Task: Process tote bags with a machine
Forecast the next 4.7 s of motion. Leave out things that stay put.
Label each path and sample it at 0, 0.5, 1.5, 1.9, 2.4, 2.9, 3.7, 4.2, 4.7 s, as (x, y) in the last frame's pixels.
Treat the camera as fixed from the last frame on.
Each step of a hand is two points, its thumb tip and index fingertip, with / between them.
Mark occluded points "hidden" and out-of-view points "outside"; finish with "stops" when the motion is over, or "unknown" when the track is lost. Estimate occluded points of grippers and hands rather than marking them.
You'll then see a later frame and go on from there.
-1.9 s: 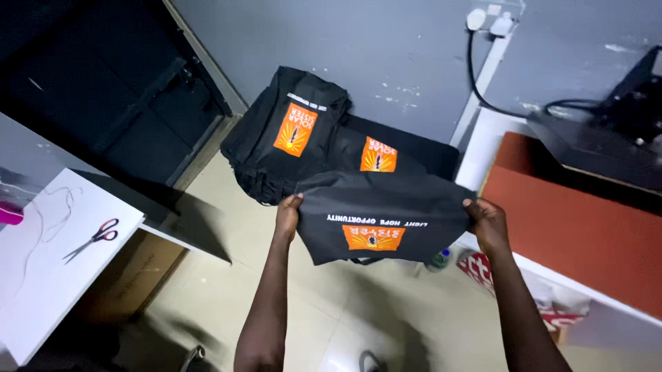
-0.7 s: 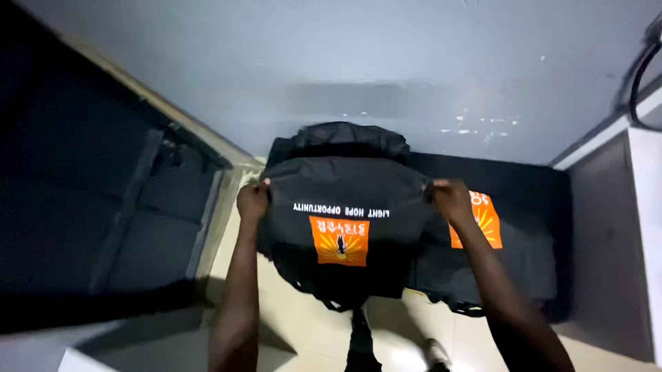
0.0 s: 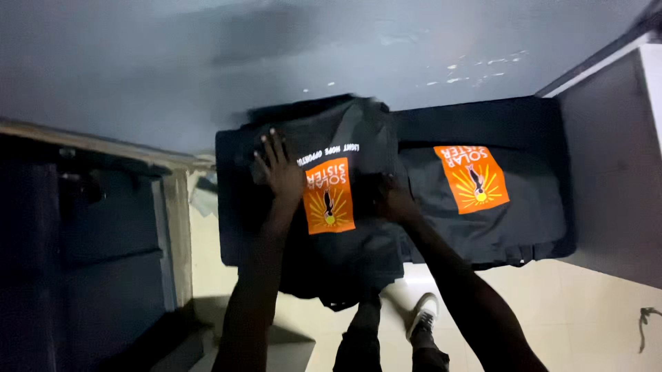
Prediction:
black tote bag with orange logo: (475, 188) (475, 188) (531, 168) (506, 202) (573, 249) outside outside outside outside
left hand: (298, 164)/(288, 139) (419, 206)/(411, 184) (462, 156)/(457, 158) (440, 192)/(436, 188) (452, 201)/(460, 193) outside/(649, 219) outside outside outside
right hand: (374, 201)/(383, 202) (445, 226)/(449, 211) (617, 192)/(616, 194) (624, 232)/(629, 209) outside outside outside outside outside

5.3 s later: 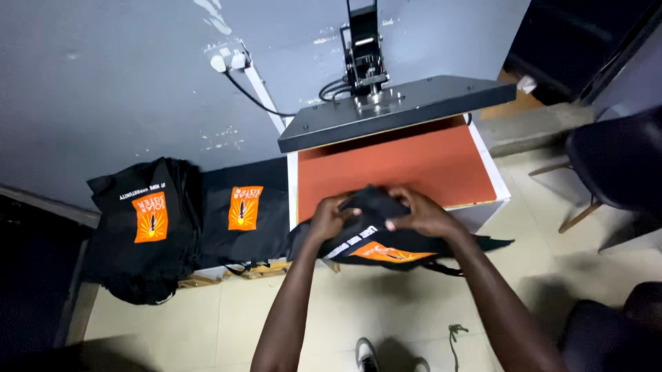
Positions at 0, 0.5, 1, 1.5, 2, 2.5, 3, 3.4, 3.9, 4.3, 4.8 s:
black tote bag with orange logo: (385, 246) (372, 264) (368, 267) (394, 205) (396, 204) (405, 195) (397, 185) (412, 190) (396, 176) (395, 183) (415, 165)
left hand: (359, 211)/(359, 204) (317, 220)/(314, 218) (310, 221)/(307, 221) (313, 186)/(308, 190) (323, 224)/(304, 227) (321, 206)/(318, 217) (310, 195)/(309, 201) (346, 225)/(330, 217) (321, 205)/(313, 201) (329, 214)/(324, 214) (347, 201)/(340, 189)
right hand: (389, 222)/(390, 198) (468, 267)/(465, 258) (464, 260)/(464, 253) (469, 167)/(480, 170) (445, 187)/(455, 175) (482, 197)/(488, 206) (486, 185)/(488, 174) (508, 191)/(502, 181) (483, 159)/(488, 146) (482, 204)/(481, 215) (502, 162)/(504, 162)

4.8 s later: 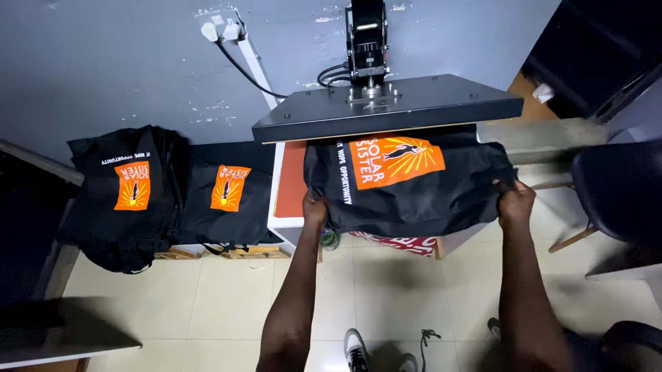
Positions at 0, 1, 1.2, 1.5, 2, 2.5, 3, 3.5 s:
black tote bag with orange logo: (401, 173) (385, 179) stops
left hand: (327, 199)/(322, 185) (309, 205)/(290, 185) (330, 205)/(313, 181) (330, 210)/(308, 185) (334, 209)/(320, 186) (333, 210)/(321, 185) (340, 202)/(321, 183) (345, 228)/(330, 209)
right hand: (493, 182)/(495, 184) (461, 196)/(480, 184) (423, 191)/(438, 173) (424, 198)/(437, 180) (417, 199)/(428, 174) (409, 185)/(423, 163) (411, 195)/(427, 174) (414, 216)/(426, 198)

